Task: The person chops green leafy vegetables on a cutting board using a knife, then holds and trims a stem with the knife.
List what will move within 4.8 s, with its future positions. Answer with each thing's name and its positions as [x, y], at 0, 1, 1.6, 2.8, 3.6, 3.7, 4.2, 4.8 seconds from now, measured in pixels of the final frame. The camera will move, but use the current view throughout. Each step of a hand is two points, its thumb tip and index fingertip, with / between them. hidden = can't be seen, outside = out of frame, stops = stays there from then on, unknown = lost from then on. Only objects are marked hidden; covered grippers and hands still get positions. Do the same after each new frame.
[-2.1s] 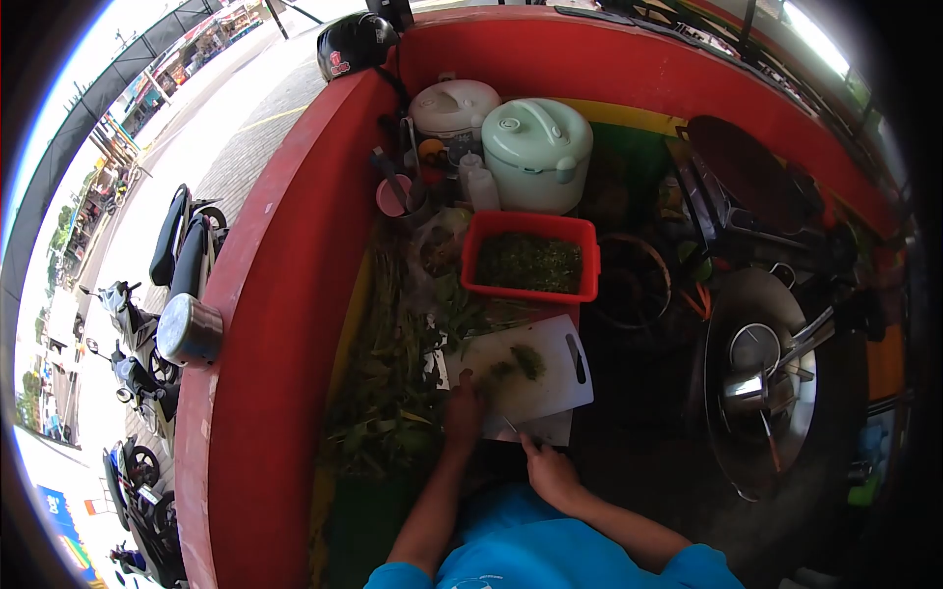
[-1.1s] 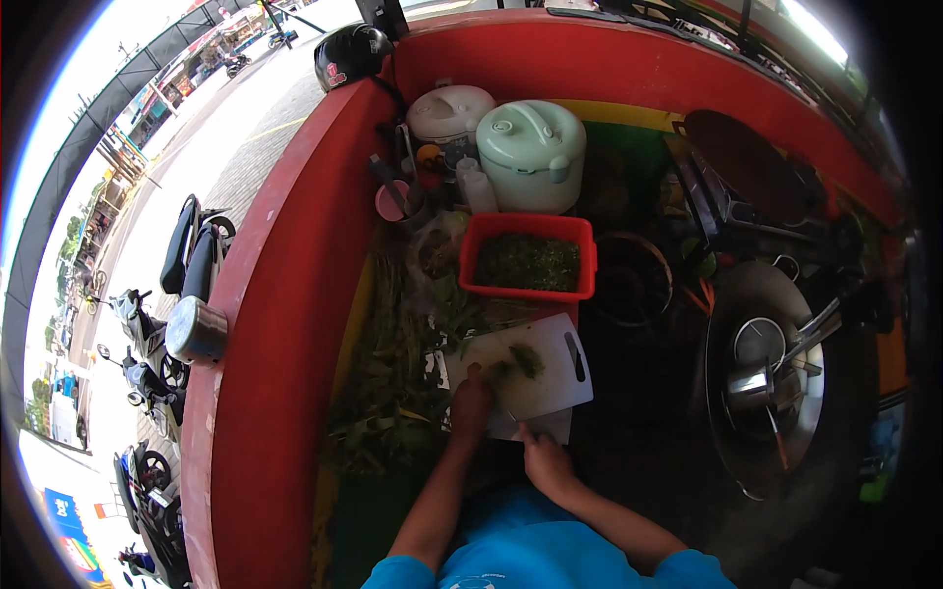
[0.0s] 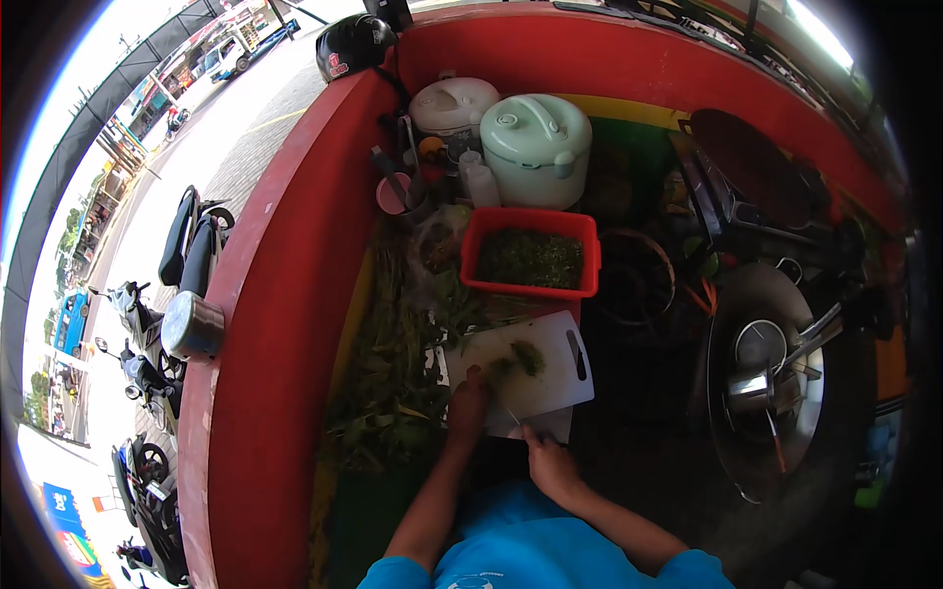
right hand: [532, 449]/[528, 424] [532, 452]/[529, 429] [527, 444]/[523, 421] [521, 441]/[518, 417] [522, 444]/[518, 421] [519, 440]/[517, 417] stops

